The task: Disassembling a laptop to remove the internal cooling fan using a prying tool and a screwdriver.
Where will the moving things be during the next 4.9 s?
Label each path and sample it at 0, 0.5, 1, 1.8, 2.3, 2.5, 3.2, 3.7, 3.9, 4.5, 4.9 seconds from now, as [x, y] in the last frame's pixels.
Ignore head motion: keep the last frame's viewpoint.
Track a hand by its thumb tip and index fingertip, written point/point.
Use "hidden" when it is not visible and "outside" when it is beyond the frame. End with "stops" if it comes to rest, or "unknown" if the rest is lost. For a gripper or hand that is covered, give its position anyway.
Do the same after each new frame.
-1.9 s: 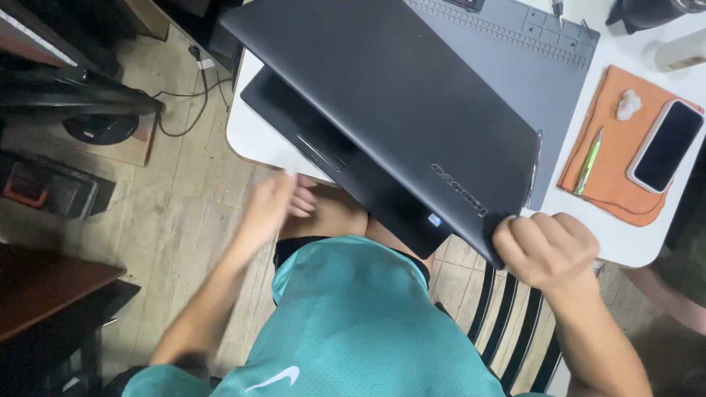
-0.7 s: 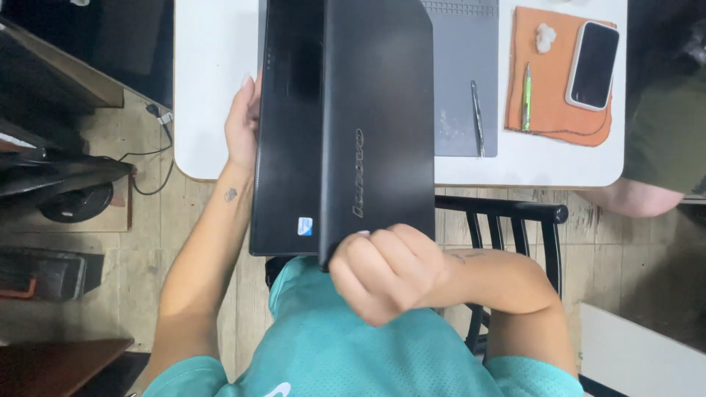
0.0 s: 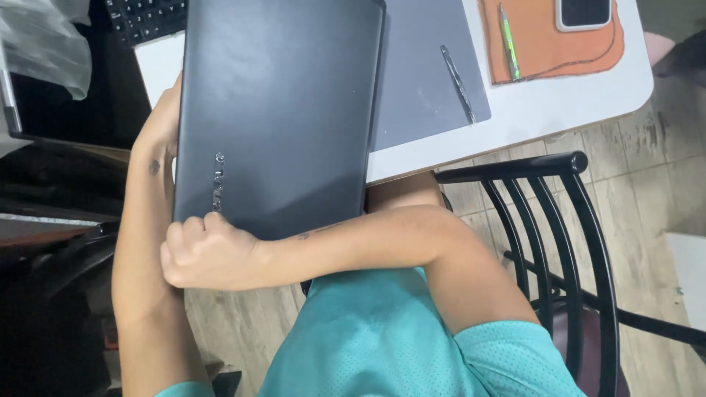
black Lenovo laptop: [278, 116] [273, 105] [282, 93] [268, 102] [274, 89] [274, 90] [269, 95] [261, 100] [260, 100] [257, 103] [255, 107]
small silvery prying pick: hidden hidden hidden [411, 39] [392, 32] [391, 32] [388, 40] [385, 52] stops
left hand: [209, 67]/[228, 82] [143, 24]/[188, 75] [211, 82]/[213, 111] [205, 100]/[213, 126] [226, 82]/[229, 114] [226, 82]/[230, 108] [216, 93]/[216, 119] [214, 98]/[216, 125] [215, 97]/[219, 119] [210, 103]/[204, 135] [208, 107]/[199, 138]
right hand: [190, 238]/[193, 263] [195, 247]/[188, 265] [291, 163]/[316, 179] [412, 26]/outside [392, 29]/[394, 27] [392, 25]/[393, 29] [405, 40]/[391, 38] [393, 47]/[385, 47] [397, 48]/[386, 46] [388, 46]/[385, 46] [385, 47]/[383, 45]

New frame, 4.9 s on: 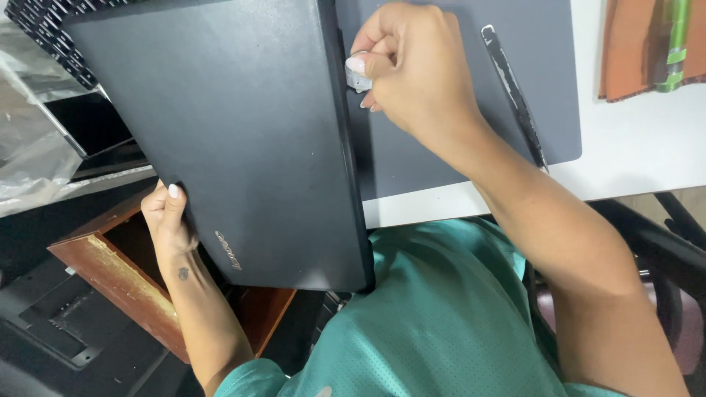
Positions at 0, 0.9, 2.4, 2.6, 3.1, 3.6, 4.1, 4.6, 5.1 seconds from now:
small silvery prying pick: [359, 73] hidden [359, 59] [353, 61] [369, 58] [364, 41] [363, 48] stops
left hand: [176, 187]/[187, 207] [178, 190]/[193, 181] [175, 190]/[196, 176] [177, 190]/[197, 180] [179, 187]/[197, 186] [179, 186]/[199, 187] stops
right hand: [364, 59]/[358, 66] [366, 62]/[353, 40] [369, 40]/[382, 34] [376, 38]/[380, 33] [391, 45]/[375, 59] [372, 33]/[363, 20] [375, 30]/[361, 30] [388, 41]/[355, 34] [358, 37]/[357, 25]

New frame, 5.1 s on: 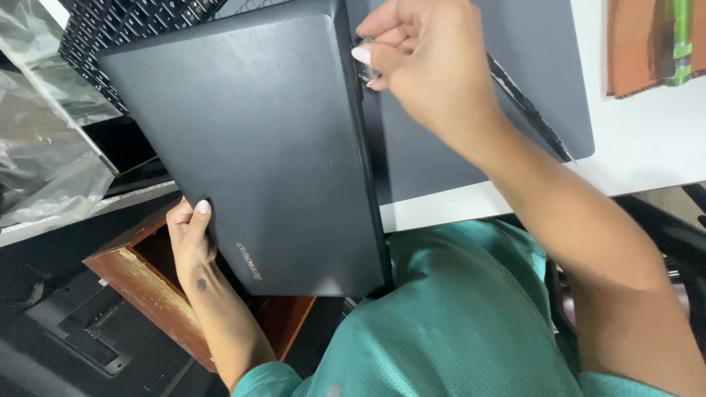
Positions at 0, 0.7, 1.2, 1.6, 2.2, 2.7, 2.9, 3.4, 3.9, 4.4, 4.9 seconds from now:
black Lenovo laptop: [254, 154] [253, 153] [252, 154] [253, 152] [267, 170] [261, 195] [266, 205] [289, 246] [289, 277] [297, 242] [270, 291]
small silvery prying pick: [366, 63] [371, 73] [369, 74] [367, 76] [365, 89] [361, 83] [356, 82] [303, 71] [268, 75] hidden hidden
left hand: [204, 202]/[218, 202] [204, 201]/[217, 193] [202, 203]/[213, 208] [201, 201]/[213, 192] [205, 200]/[215, 192] [194, 210]/[203, 190] [200, 217]/[206, 199] [242, 275]/[256, 262] [266, 302]/[288, 308] [286, 321]/[300, 337] [292, 325]/[289, 304]
right hand: [362, 49]/[362, 38] [383, 66]/[371, 69] [374, 73]/[379, 74] [377, 72]/[360, 68] [363, 71]/[367, 87] [358, 70]/[360, 79] [351, 71]/[355, 81] [296, 69]/[294, 64] [266, 65]/[259, 71] [228, 86]/[230, 88] [276, 343]/[243, 330]

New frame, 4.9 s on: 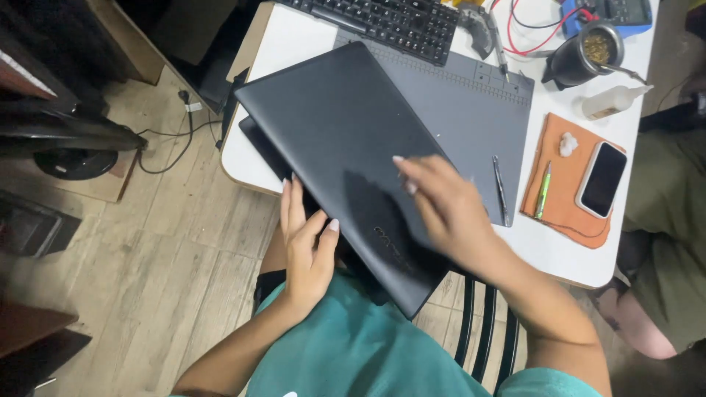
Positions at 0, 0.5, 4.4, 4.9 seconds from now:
black Lenovo laptop: [359, 176] [356, 163] [395, 146] [392, 147]
left hand: [332, 221]/[337, 206] [362, 257]/[352, 235] [343, 95]/[353, 88] [345, 96]/[353, 91]
right hand: [413, 187]/[396, 162] [372, 249]/[369, 206] unknown

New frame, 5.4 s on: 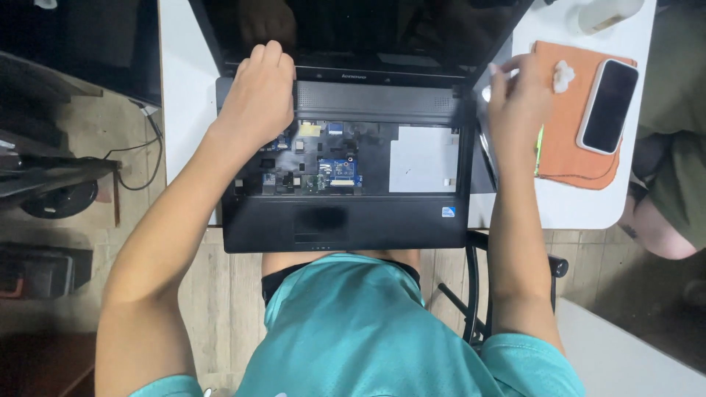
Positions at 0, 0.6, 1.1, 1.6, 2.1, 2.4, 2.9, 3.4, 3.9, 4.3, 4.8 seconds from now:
black Lenovo laptop: [347, 130] [352, 131] [354, 127] [355, 131] [347, 126] [345, 122] [339, 121] [334, 122] stops
left hand: [282, 86]/[288, 78] [288, 86]/[294, 69] [293, 86]/[299, 67] [286, 89]/[298, 75] [215, 102]/[219, 79] [219, 103]/[223, 78] [226, 110]/[220, 81] [224, 112]/[219, 81] [247, 115]/[223, 83] [228, 101]/[223, 79] [223, 101]/[213, 101]
right hand: [482, 71]/[494, 77] [418, 83]/[421, 89] [409, 93]/[409, 88] [311, 93]/[310, 83] [298, 122]/[310, 81] [300, 124]/[312, 81] [300, 126]/[314, 81] [296, 131]/[315, 82] [299, 131]/[317, 81] [298, 114]/[305, 81] [252, 154]/[268, 131]

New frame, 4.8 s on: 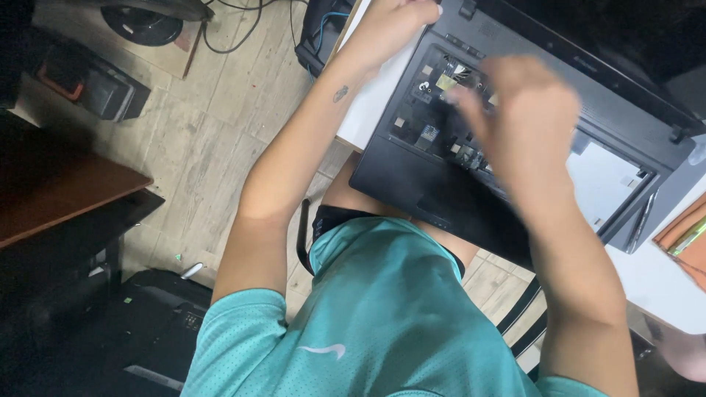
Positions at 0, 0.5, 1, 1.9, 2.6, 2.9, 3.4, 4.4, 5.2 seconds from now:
black Lenovo laptop: [541, 105] [542, 110] [541, 110] [545, 108] [544, 106] [547, 107] [542, 113] [537, 132] [536, 127]
left hand: [434, 18]/[423, 13] [431, 20]/[412, 19] [430, 21]/[410, 19] [429, 17]/[416, 17] [420, 21]/[404, 15] [417, 21]/[403, 13] [394, 64]/[436, 21] [394, 197]/[365, 157] [389, 211]/[368, 164]
right hand: [445, 98]/[479, 82] [364, 166]/[364, 177] [358, 188]/[362, 169] [348, 192]/[352, 164] [346, 185]/[350, 171] [342, 190]/[348, 168] [331, 168]/[333, 178] [371, 212]/[393, 185] [664, 224]/[618, 231]

